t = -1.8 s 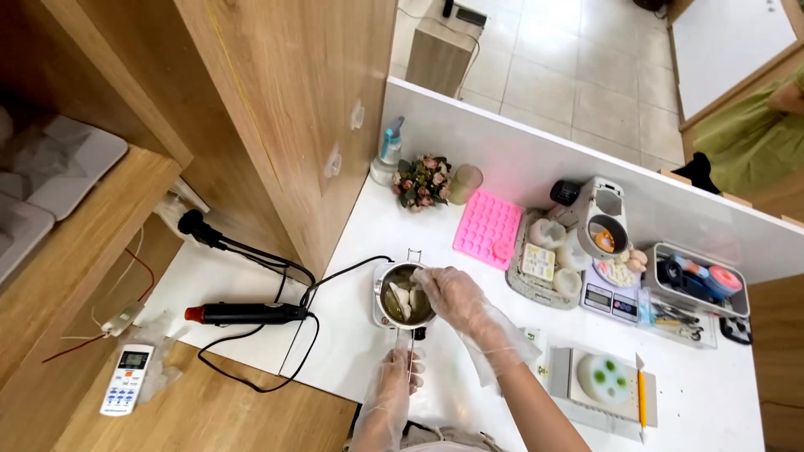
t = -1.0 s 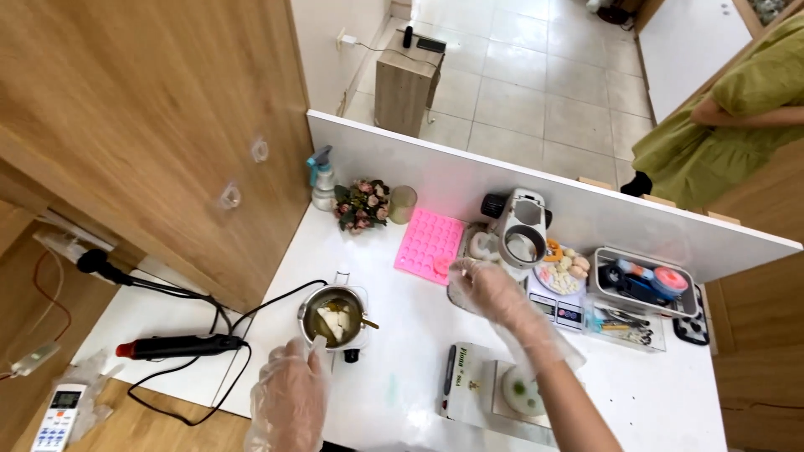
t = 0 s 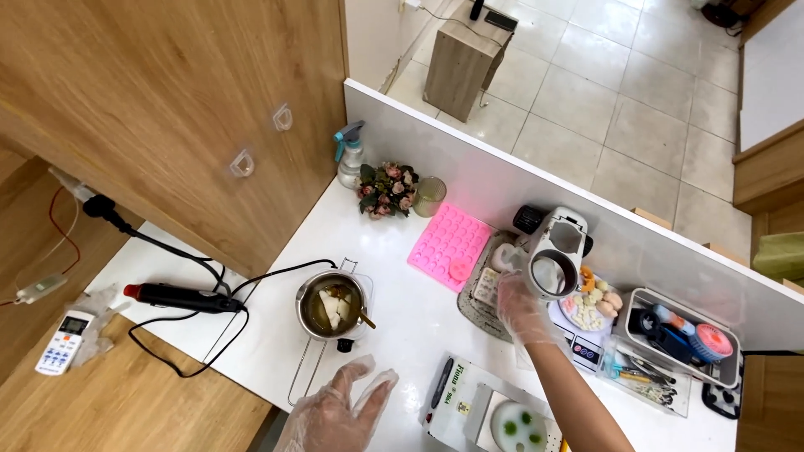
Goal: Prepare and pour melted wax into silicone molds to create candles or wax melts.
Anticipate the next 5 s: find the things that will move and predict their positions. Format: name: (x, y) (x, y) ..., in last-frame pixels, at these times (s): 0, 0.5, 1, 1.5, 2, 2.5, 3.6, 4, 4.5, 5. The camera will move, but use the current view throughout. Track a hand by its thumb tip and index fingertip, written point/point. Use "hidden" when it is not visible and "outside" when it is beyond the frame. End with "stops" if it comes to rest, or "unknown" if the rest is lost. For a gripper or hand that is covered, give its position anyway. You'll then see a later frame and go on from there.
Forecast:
white silicone mold with yellow wax: (487, 288) (487, 288) (493, 307) (469, 352) (468, 417) outside (425, 399) (383, 368) (341, 324) (274, 269)
yellow sculpting tool with white tips: (564, 446) (564, 446) (564, 446) (564, 446) (564, 446) (564, 446) outside outside (487, 435) (420, 240)
left hand: (378, 384)/(362, 361) (402, 370)/(399, 363) (418, 378)/(415, 377) (436, 360)/(424, 331) (427, 389)/(453, 390) outside (404, 365)/(424, 382) (360, 345)/(394, 340) (320, 300)/(362, 286) (245, 249)/(295, 240)
right hand: (509, 287)/(512, 281) (499, 298)/(513, 290) (495, 308)/(514, 298) (478, 362)/(488, 353) (552, 432)/(512, 405) (520, 374)/(526, 357) outside outside (474, 368)/(476, 379) (406, 237)/(433, 227)

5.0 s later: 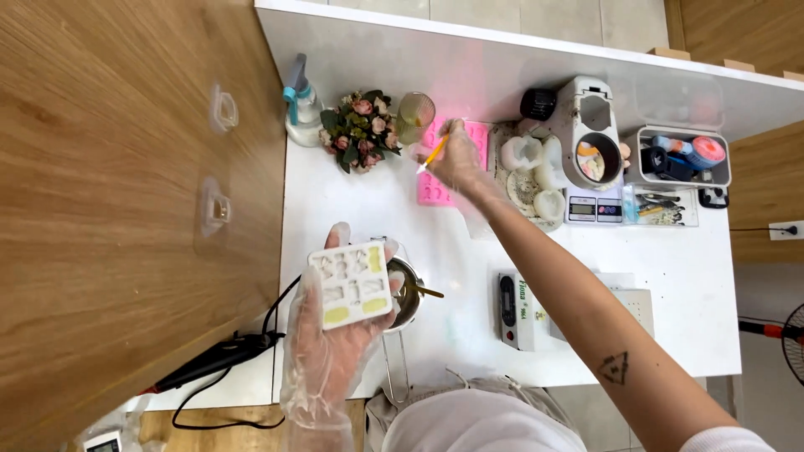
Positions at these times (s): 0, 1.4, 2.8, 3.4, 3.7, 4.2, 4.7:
white silicone mold with yellow wax: (350, 284) (409, 278) (470, 236) (489, 227) (490, 227) (489, 227) (495, 220)
yellow sculpting tool with white tips: (433, 153) (474, 257) (536, 287) (538, 273) (539, 271) (536, 272) (546, 265)
ribbed greenish glass cup: (413, 118) (465, 250) (478, 242) stops
left hand: (307, 283)/(336, 231) (384, 267)/(397, 239) (457, 215)/(460, 207) (486, 209)/(489, 202) (491, 206)/(492, 201) (490, 213)/(490, 205) (497, 220)/(501, 202)
right hand: (416, 156)/(442, 132) (454, 270)/(479, 239) (510, 269)/(511, 269) (514, 259)/(524, 257) (514, 259)/(524, 255) (514, 262)/(521, 257) (522, 256)/(528, 253)

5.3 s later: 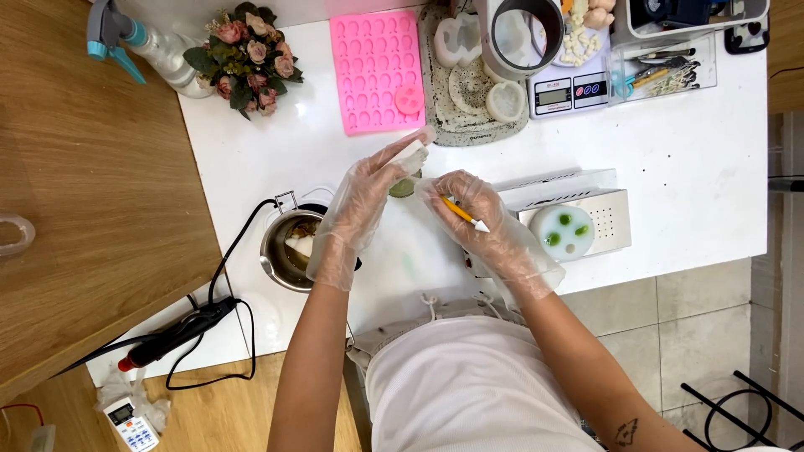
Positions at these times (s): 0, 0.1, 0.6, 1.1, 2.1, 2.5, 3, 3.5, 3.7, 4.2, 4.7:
white silicone mold with yellow wax: (407, 158) (407, 158) (410, 162) (409, 162) (404, 166) (407, 167) (377, 171) (373, 195) (371, 198) (368, 203) (374, 198)
yellow sculpting tool with white tips: (455, 208) (455, 208) (451, 209) (449, 221) (451, 231) (448, 230) (435, 230) (434, 243) (443, 219) (451, 222) (445, 231)
left hand: (405, 165)/(421, 136) (405, 167)/(422, 137) (410, 170)/(424, 139) (407, 171)/(420, 141) (401, 174)/(415, 151) (402, 177)/(416, 152) (386, 170)/(379, 143) (369, 177)/(374, 163) (361, 177)/(372, 161) (349, 178)/(371, 167) (347, 172)/(365, 157)
right hand: (432, 199)/(434, 191) (431, 201)/(433, 193) (430, 202)/(432, 195) (431, 213)/(432, 205) (431, 225)/(428, 217) (426, 221)/(429, 215) (418, 225)/(414, 216) (426, 235)/(422, 225) (423, 214)/(426, 212) (427, 210)/(431, 208) (419, 220)/(423, 216)

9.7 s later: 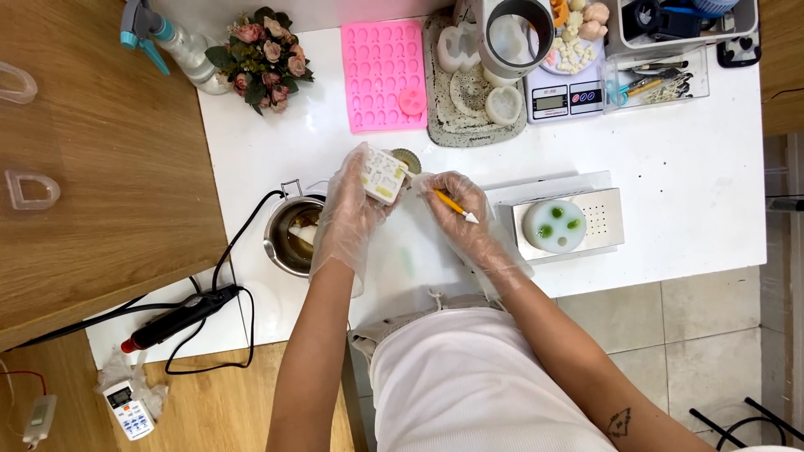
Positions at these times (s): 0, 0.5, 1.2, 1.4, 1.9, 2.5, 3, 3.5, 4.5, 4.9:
white silicone mold with yellow wax: (382, 175) (385, 177) (385, 175) (385, 176) (393, 166) (392, 165) (391, 163) (369, 154) (262, 212) (260, 202)
yellow sculpting tool with white tips: (446, 201) (450, 196) (450, 198) (453, 194) (461, 194) (470, 202) (450, 213) (467, 210) (416, 168) (397, 160)
ribbed greenish glass cup: (406, 163) (406, 163) (406, 163) (406, 163) (406, 163) (406, 163) (406, 163) (406, 163) (396, 158) (376, 152)
left hand: (359, 147)/(380, 150) (361, 149)/(382, 149) (360, 148)/(382, 148) (361, 147)/(385, 150) (369, 137)/(388, 145) (368, 135)/(385, 141) (367, 137)/(383, 139) (325, 120)/(365, 119) (204, 204)/(247, 168) (203, 195)/(251, 161)
right hand: (423, 192)/(427, 190) (425, 183)/(427, 184) (427, 185)/(428, 186) (429, 181)/(432, 184) (441, 177)/(445, 188) (448, 184)/(455, 197) (433, 206)/(435, 199) (445, 193)/(439, 184) (394, 184)/(412, 138) (379, 180)/(389, 135)

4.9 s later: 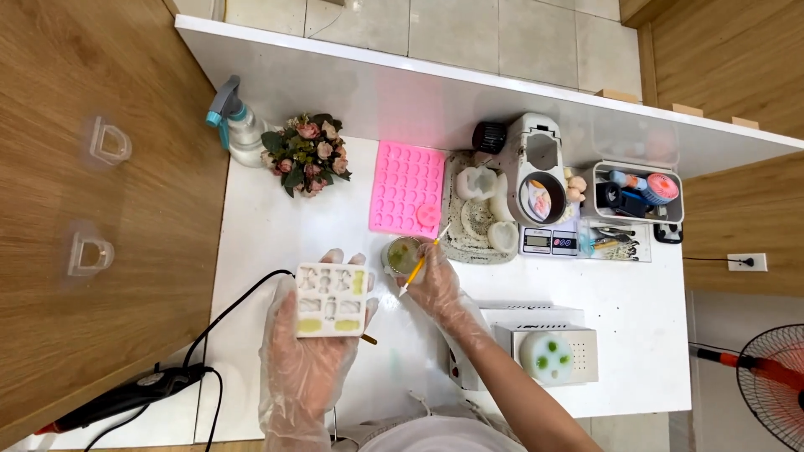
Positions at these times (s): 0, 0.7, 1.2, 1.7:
white silicone mold with yellow wax: (332, 300) (296, 295) (314, 301) (429, 320)
yellow sculpting tool with white tips: (418, 266) (379, 166) (396, 173) (604, 347)
ribbed greenish glass cup: (402, 256) (363, 159) (364, 149) (364, 149)
left hand: (290, 288)/(324, 259) (253, 284)/(294, 259) (273, 289)/(300, 263) (392, 298)/(418, 280)
right hand: (397, 280)/(417, 244) (357, 176)/(378, 144) (376, 173)/(391, 164) (572, 372)/(574, 323)

